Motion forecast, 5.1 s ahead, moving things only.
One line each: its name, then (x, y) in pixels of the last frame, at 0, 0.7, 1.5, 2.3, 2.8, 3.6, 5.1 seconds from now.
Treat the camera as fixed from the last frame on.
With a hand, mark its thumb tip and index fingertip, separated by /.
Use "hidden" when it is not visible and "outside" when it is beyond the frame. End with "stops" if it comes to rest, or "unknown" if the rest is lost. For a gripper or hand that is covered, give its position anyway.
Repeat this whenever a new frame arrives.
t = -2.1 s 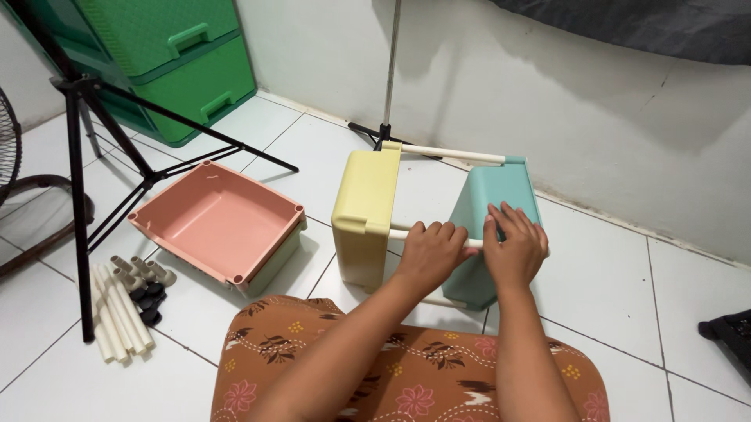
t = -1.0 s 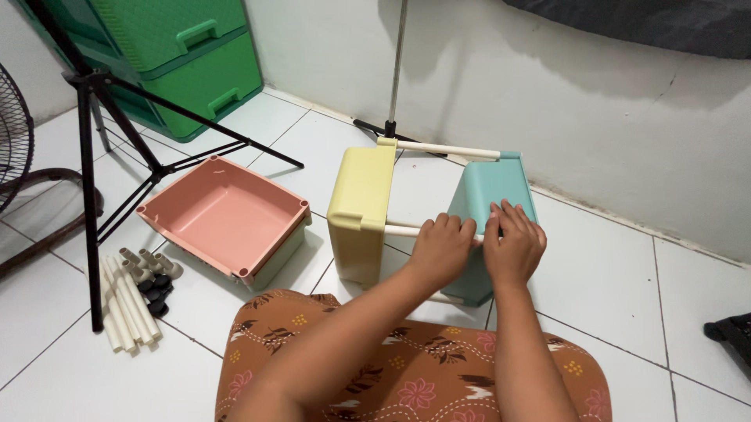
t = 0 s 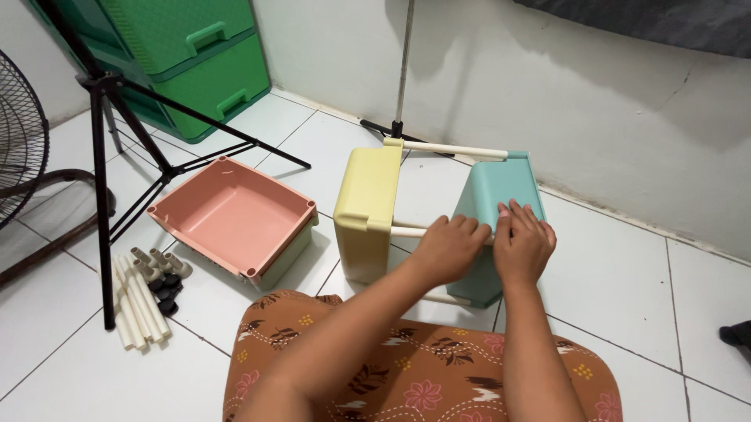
left hand: (478, 251)/(483, 234) (490, 245)/(495, 234) (487, 247)/(493, 236) (494, 239)/(497, 224) (494, 242)/(498, 223) (496, 241)/(500, 230) (449, 249)/(449, 222)

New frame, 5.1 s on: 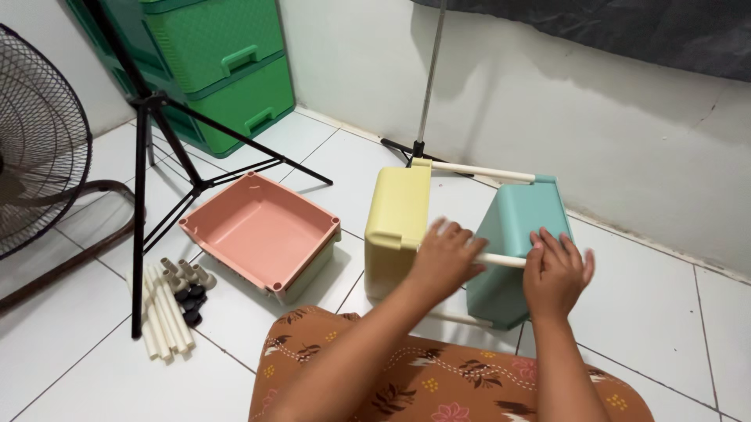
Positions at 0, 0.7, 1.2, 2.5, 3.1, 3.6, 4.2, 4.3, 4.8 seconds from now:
white plastic rod: (469, 256) (469, 255) (469, 251) (461, 251) (482, 225) (507, 191) (503, 188) (485, 179) (245, 202)
left hand: (483, 269)/(483, 242) (519, 268)/(513, 257) (526, 259)/(512, 259) (510, 246)/(496, 251) (501, 225)/(498, 211) (509, 205)/(515, 194) (480, 242)/(490, 220) (458, 240)/(467, 216) (259, 249)/(256, 229)
right hand: (539, 247)/(531, 238) (539, 245)/(532, 238) (540, 245)/(531, 238) (544, 247)/(530, 237) (534, 247)/(532, 232) (489, 250)/(512, 225) (488, 246)/(492, 237) (470, 239)/(470, 233) (272, 252)/(270, 234)

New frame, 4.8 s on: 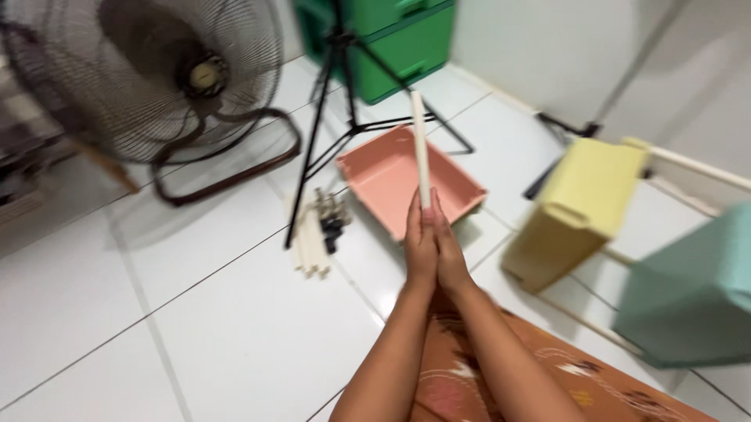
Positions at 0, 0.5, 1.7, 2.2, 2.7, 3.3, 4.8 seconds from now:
yellow and teal plastic tray rack: (634, 252) (634, 252) (634, 252) (636, 258) (582, 267) (569, 287) (568, 293)
white plastic rod: (422, 158) (331, 219) hidden hidden hidden hidden hidden
white plastic rod: (706, 170) (706, 170) (706, 170) (706, 170) (688, 207) (693, 213) (688, 214)
left hand: (427, 209)/(422, 188) (331, 246)/(337, 253) (476, 217)/(469, 199) (628, 241)/(630, 215) (589, 253)/(583, 229) (592, 169)/(582, 183) (602, 166)/(584, 184)
right hand: (440, 215)/(432, 195) (350, 248)/(350, 234) (474, 225)/(474, 196) (698, 290)/outside (660, 314)/(718, 290) (616, 215)/(623, 186) (607, 195)/(622, 189)

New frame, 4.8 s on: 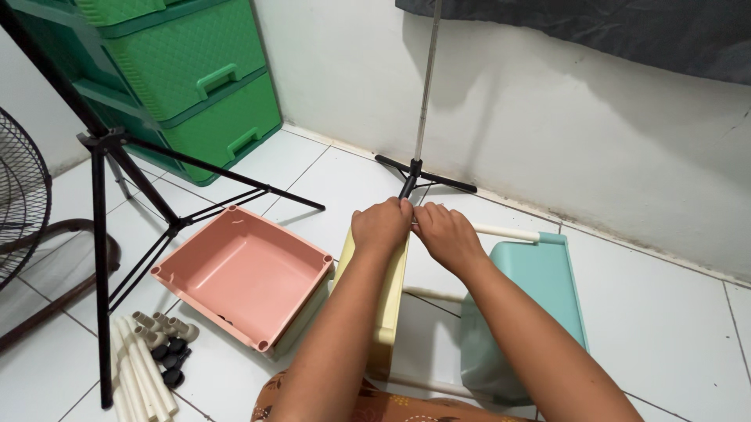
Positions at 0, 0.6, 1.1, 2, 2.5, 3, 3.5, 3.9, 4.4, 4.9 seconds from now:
right hand: (413, 227)/(422, 219) (414, 226)/(428, 223) (412, 228)/(427, 220) (412, 222)/(418, 216) (410, 224)/(415, 212) (410, 223)/(417, 213) (410, 224)/(417, 214) (410, 226)/(413, 207) (422, 225)/(425, 203) (429, 224)/(433, 217)

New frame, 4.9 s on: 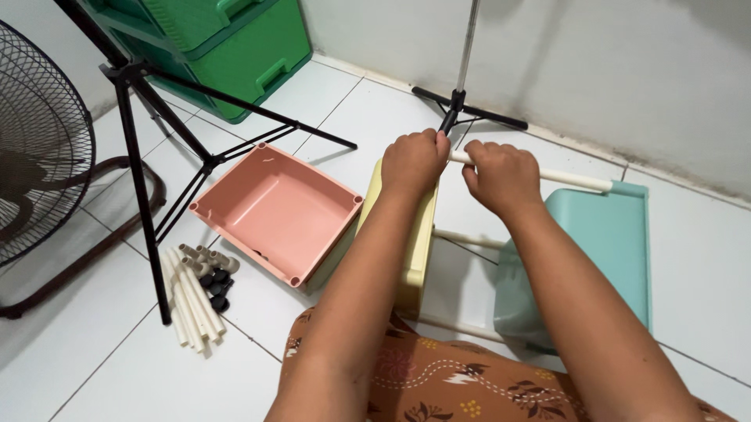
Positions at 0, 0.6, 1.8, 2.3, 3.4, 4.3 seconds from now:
left hand: (440, 134)/(432, 151) (441, 134)/(434, 150) (442, 133)/(435, 150) (441, 132)/(435, 149) (441, 132)/(434, 148) (456, 136)/(442, 150)
right hand: (469, 167)/(474, 159) (474, 168)/(479, 164) (465, 163)/(480, 157) (465, 165)/(483, 158) (466, 167)/(484, 158) (467, 166)/(507, 141)

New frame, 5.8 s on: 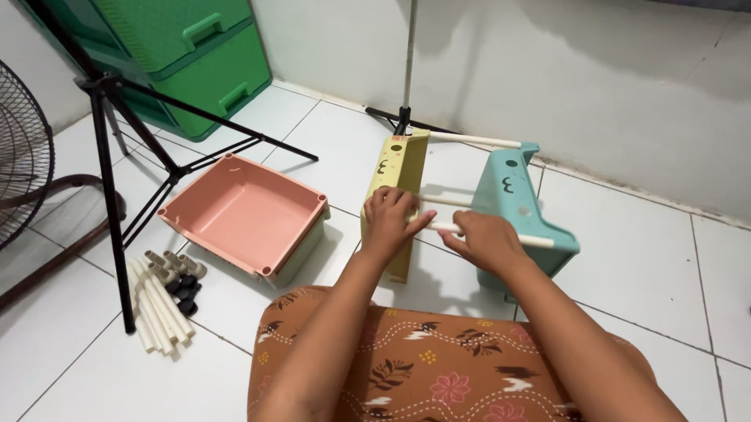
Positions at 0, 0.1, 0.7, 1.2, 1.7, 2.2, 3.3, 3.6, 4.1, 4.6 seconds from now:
yellow and teal plastic tray rack: (460, 209) (456, 215) (453, 220) (450, 207) (458, 197) (448, 215) (449, 204) (444, 202) (449, 205) (442, 201)
white plastic rod: (487, 233) (482, 250) (461, 270) (464, 284) (464, 274) (464, 273) (466, 250) (463, 249) (466, 243) (462, 179)
left hand: (435, 215)/(415, 208) (428, 229)/(412, 225) (408, 197)/(402, 186) (391, 203)/(376, 172) (394, 204)/(361, 160) (392, 192)/(377, 172) (517, 261)/(504, 254) (515, 257)/(502, 252) (513, 246)/(504, 236) (464, 171)/(455, 156)
right hand: (440, 235)/(462, 231) (437, 251)/(454, 247) (483, 204)/(491, 194) (506, 193)/(531, 188) (508, 206)/(530, 193) (510, 202)/(517, 180) (532, 218)/(528, 243) (535, 221)/(531, 242) (548, 218)/(538, 235) (461, 210)/(462, 200)

